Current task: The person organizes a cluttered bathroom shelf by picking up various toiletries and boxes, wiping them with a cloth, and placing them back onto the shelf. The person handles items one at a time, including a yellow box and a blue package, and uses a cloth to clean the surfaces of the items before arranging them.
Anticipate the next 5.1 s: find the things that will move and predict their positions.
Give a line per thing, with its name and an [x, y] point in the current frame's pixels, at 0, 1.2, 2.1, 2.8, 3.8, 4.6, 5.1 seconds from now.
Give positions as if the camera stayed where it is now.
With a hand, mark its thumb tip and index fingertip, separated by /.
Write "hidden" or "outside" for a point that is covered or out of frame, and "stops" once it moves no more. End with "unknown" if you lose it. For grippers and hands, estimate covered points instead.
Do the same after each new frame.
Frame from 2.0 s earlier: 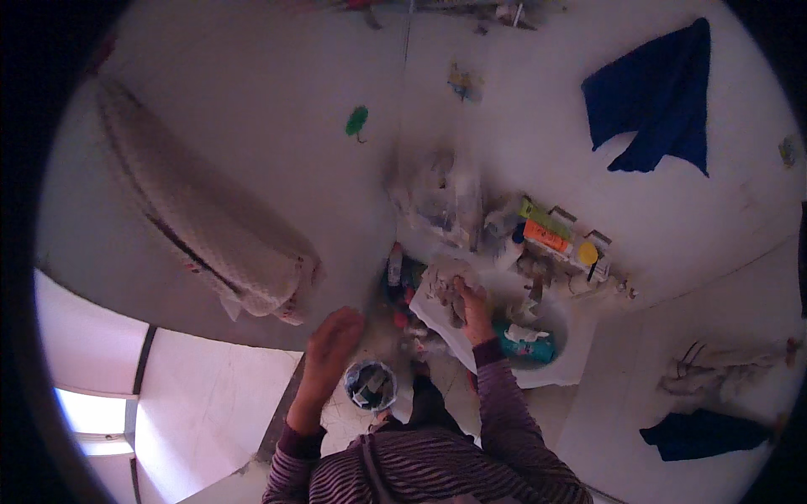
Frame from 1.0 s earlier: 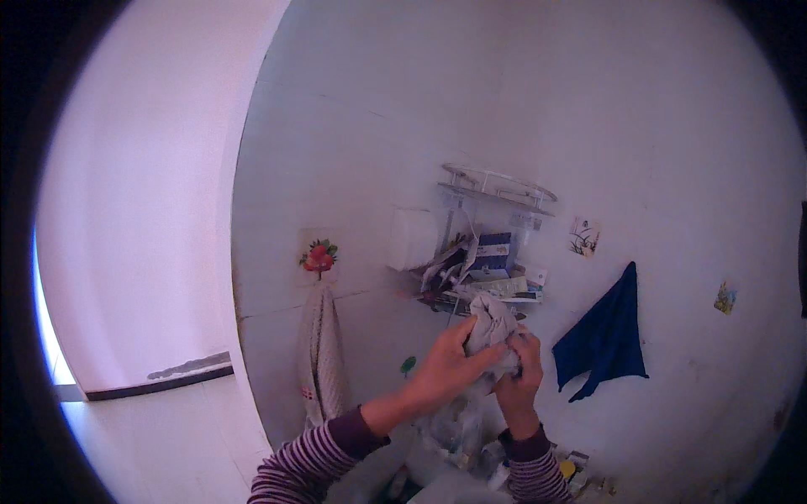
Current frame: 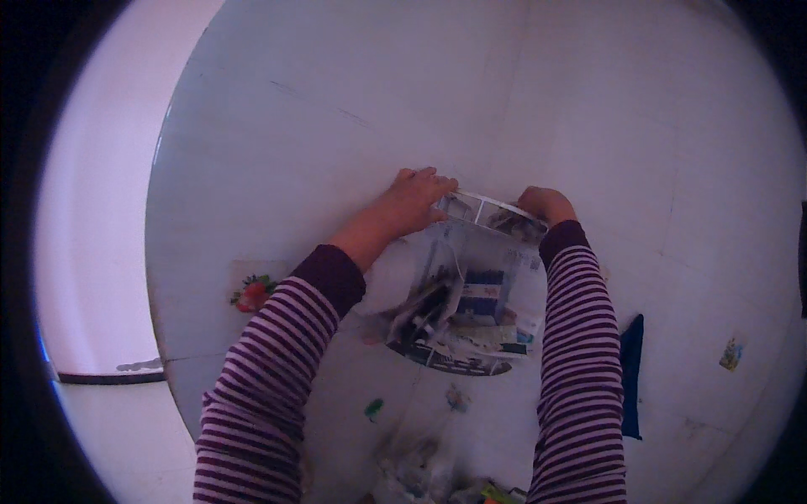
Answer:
grey cloth: [514, 223] [508, 199] [495, 192] [521, 220] [500, 188] hidden hidden
white toothbrush: hidden hidden hidden [402, 186] [367, 227] [420, 419] outside
left hand: [442, 220]/[455, 185] [445, 224]/[465, 177] [407, 184]/[410, 179] [328, 183]/[326, 180] [290, 217]/[292, 215] [349, 421]/[347, 407] outside
right hand: [512, 213]/[523, 207] [513, 207]/[513, 201] [506, 199]/[507, 193] [516, 215]/[519, 210] [518, 188]/[523, 186] unknown

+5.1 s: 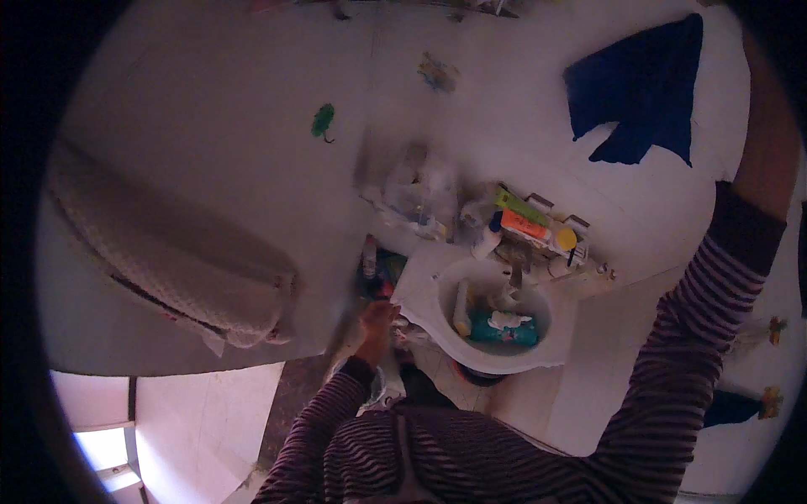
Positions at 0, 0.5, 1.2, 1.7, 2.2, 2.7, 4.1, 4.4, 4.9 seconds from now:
left hand: [390, 305]/[390, 303] [412, 312]/[408, 316] [424, 284]/[424, 273] unknown

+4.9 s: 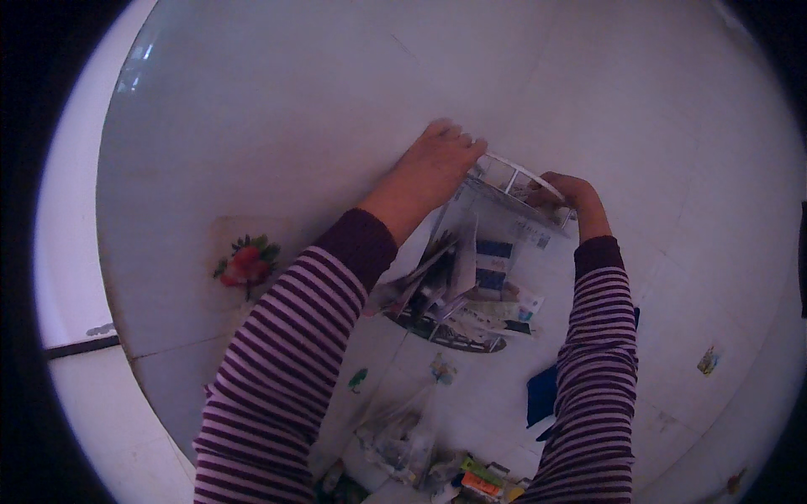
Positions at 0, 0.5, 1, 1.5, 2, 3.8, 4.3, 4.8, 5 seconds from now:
grey cloth: [537, 199] [522, 167] [511, 175] [492, 171] [552, 197] hidden [407, 492] [379, 500] [386, 500]
right hand: [530, 199]/[528, 191] [534, 179]/[532, 179] [509, 160]/[501, 166] [487, 175]/[489, 179] [546, 194]/[549, 192] unknown

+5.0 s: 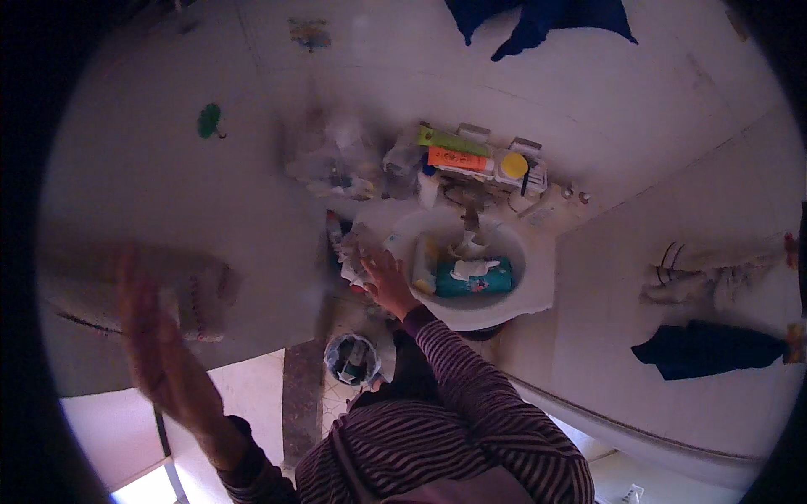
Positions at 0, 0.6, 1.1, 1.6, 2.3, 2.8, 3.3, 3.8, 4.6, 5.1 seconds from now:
teal tissue pack: [473, 276] [472, 277] [484, 275] [461, 227] hidden hidden hidden hidden hidden hidden
left hand: [157, 327]/[143, 276] [309, 307]/[310, 284] [306, 311]/[308, 291] [406, 301]/[380, 238] [624, 148]/outside unknown
right hand: [368, 287]/[364, 259] [463, 300]/[476, 272] [491, 273]/[508, 269] [473, 256]/[480, 218] [647, 176]/[648, 58] unknown

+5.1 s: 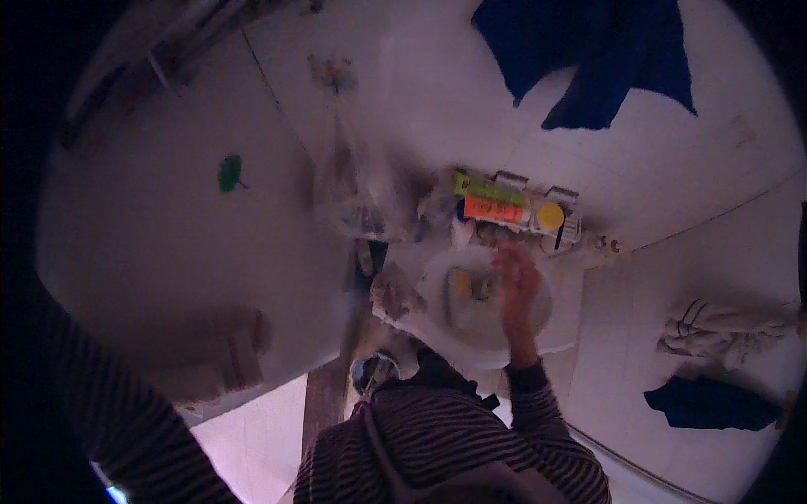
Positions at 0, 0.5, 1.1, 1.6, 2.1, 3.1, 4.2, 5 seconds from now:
grey cloth: [395, 292] [395, 292] [395, 292] [394, 289] [420, 253] [230, 431] outside outside
yellow and white box: [460, 297] [460, 298] [424, 304] [342, 345] [345, 402] [237, 503] outside outside
right hand: [500, 262]/[502, 249] [449, 316]/[468, 311] [418, 347]/[442, 325] [390, 308]/[395, 282] [414, 276]/[420, 257] [235, 485]/[216, 472] outside outside

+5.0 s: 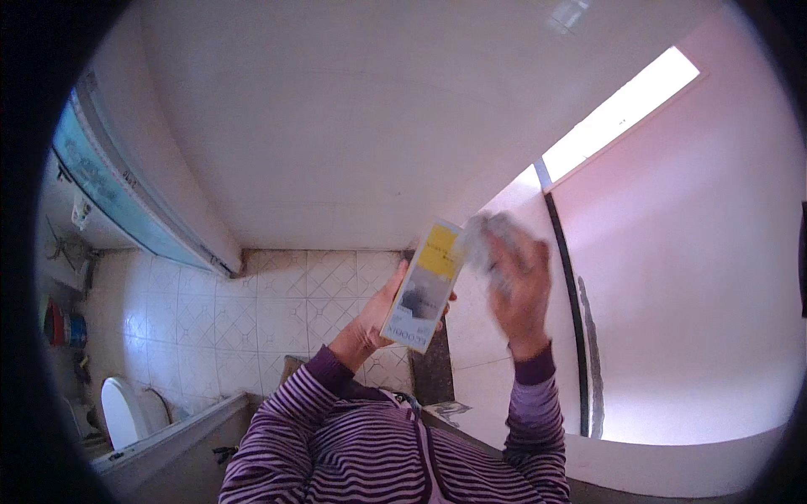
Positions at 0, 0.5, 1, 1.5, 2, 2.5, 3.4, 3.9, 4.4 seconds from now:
grey cloth: [489, 242] [489, 210] [409, 301] [443, 227] [458, 236] [432, 260] [401, 310] [402, 311] [423, 274]
yellow and white box: [425, 286] [422, 282] [388, 260] [415, 297] [422, 304] [409, 311] [413, 280] [420, 265] [413, 280]
left hand: [404, 265]/[446, 275] [400, 261]/[437, 269] [363, 238]/[415, 247] [408, 260]/[431, 279] [414, 279]/[438, 297] [409, 275]/[432, 286] [382, 249]/[432, 257] [393, 250]/[438, 263] [390, 245]/[431, 253]
right hand: [495, 268]/[485, 234] [497, 229]/[495, 197] [423, 327]/[407, 292] [458, 247]/[442, 217] [465, 259]/[454, 226] [444, 285]/[425, 255] [424, 326]/[397, 306] [411, 345]/[378, 321] [448, 297]/[425, 263]

